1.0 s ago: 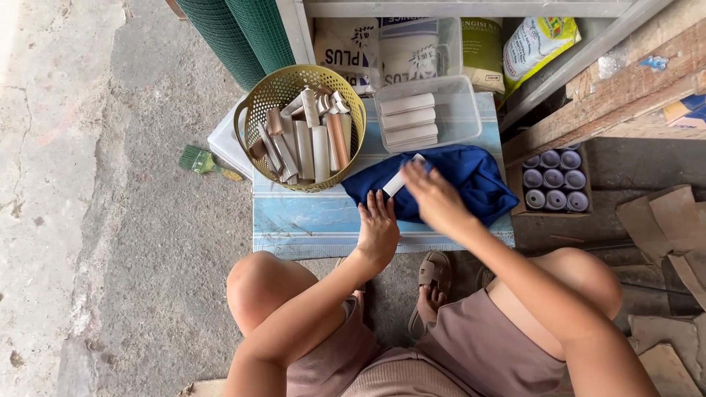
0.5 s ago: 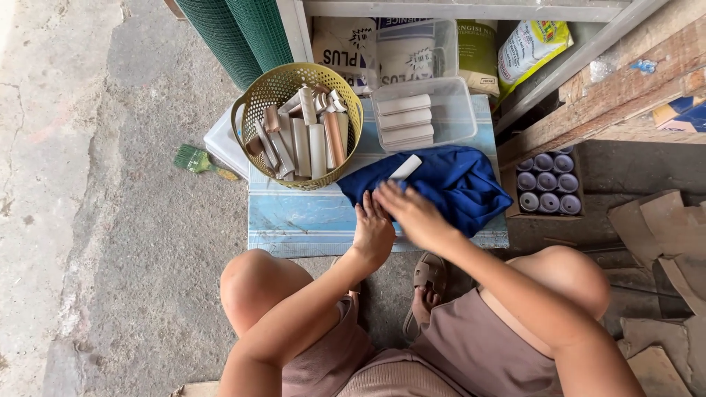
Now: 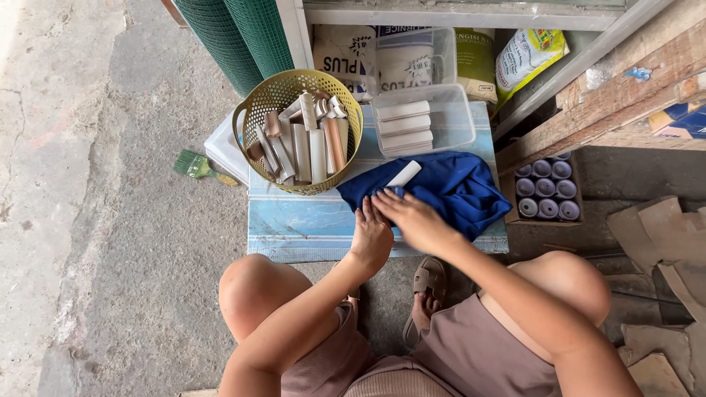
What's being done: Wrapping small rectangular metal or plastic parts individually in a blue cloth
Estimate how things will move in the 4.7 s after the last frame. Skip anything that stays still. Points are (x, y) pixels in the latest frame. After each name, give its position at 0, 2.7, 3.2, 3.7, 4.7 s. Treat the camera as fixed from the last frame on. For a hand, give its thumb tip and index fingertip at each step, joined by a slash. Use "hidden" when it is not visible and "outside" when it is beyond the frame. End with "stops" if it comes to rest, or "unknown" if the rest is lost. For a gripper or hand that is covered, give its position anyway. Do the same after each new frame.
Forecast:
left hand: (392, 244)/(379, 206) (386, 206)/(392, 203) (388, 205)/(395, 204) (392, 213)/(394, 205) (374, 218)/(373, 204)

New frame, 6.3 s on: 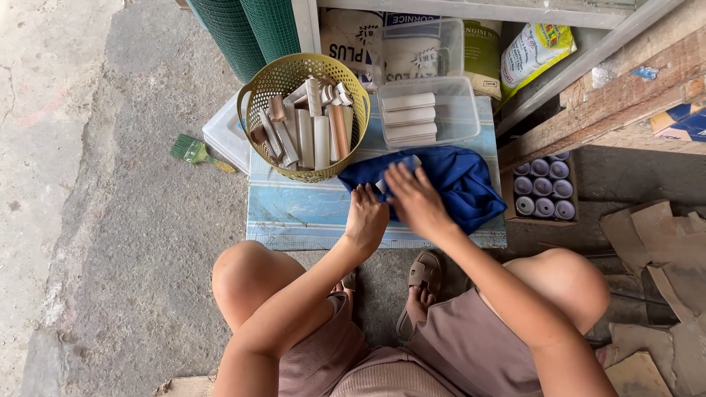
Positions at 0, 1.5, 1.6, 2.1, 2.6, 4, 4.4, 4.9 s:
left hand: (378, 204)/(375, 202) (378, 210)/(368, 201) (378, 210)/(368, 201) (378, 210)/(369, 201) (384, 217)/(381, 182) (410, 215)/(400, 174) (413, 211)/(400, 170) (406, 218)/(394, 176)
right hand: (393, 199)/(386, 171) (400, 197)/(395, 169) (399, 195)/(395, 167) (399, 201)/(390, 174) (396, 212)/(391, 198) (526, 254)/(528, 225) (530, 272)/(543, 254) (558, 354)/(585, 325)

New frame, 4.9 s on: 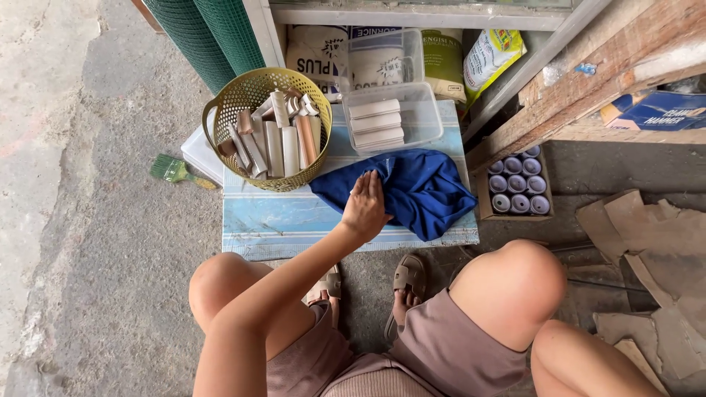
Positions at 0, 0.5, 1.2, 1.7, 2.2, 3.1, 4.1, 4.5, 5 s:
left hand: (389, 219)/(375, 179) (375, 238)/(360, 195) (372, 246)/(358, 200) stops
right hand: (521, 330)/(547, 302) (390, 210)/(383, 184) (379, 215)/(380, 179) (375, 206)/(370, 178) (387, 189)/(382, 169) (386, 192)/(383, 169) (376, 206)/(366, 188) (379, 208)/(365, 189) (380, 199)/(374, 181)

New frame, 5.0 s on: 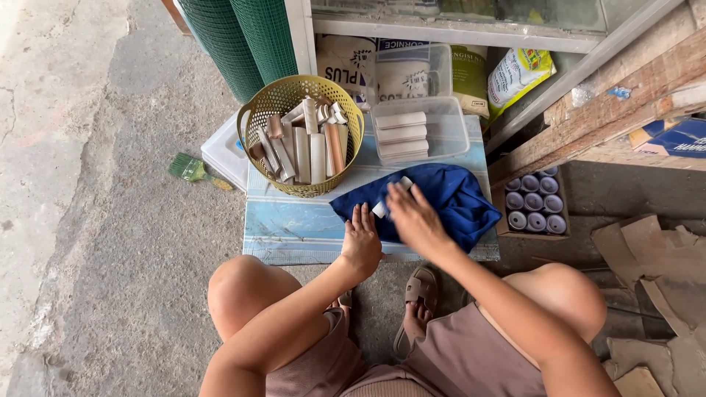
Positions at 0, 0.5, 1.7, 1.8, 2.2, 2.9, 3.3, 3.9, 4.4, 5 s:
right hand: (393, 212)/(388, 195) (399, 206)/(392, 187) (398, 212)/(388, 191) (403, 207)/(396, 185) (403, 205)/(399, 184) (391, 226)/(375, 206) (390, 227)/(374, 208) (404, 208)/(393, 187) (405, 207)/(394, 185) (391, 224)/(374, 205)

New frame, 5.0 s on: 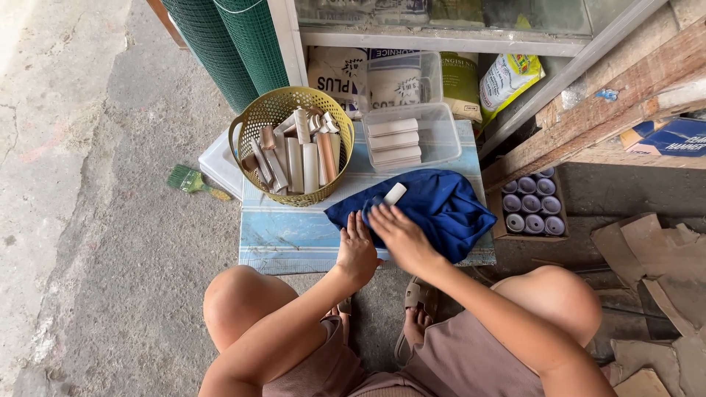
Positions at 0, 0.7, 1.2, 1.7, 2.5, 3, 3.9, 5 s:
right hand: (389, 231)/(371, 212) (399, 212)/(386, 191) (396, 223)/(377, 204) (392, 231)/(370, 214) (392, 230)/(372, 213) (393, 231)/(369, 217) (392, 226)/(372, 213) (402, 213)/(388, 194)

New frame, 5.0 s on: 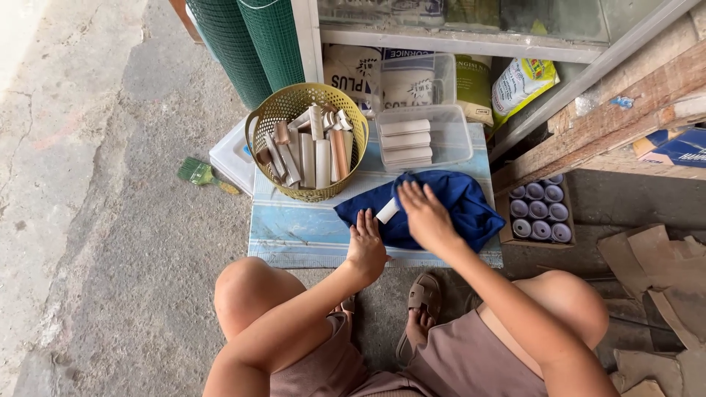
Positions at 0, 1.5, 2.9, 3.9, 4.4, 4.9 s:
right hand: (410, 211)/(396, 192) (399, 228)/(379, 208) (399, 231)/(380, 213) (412, 213)/(397, 193) (412, 208)/(399, 190) (399, 215)/(391, 196)

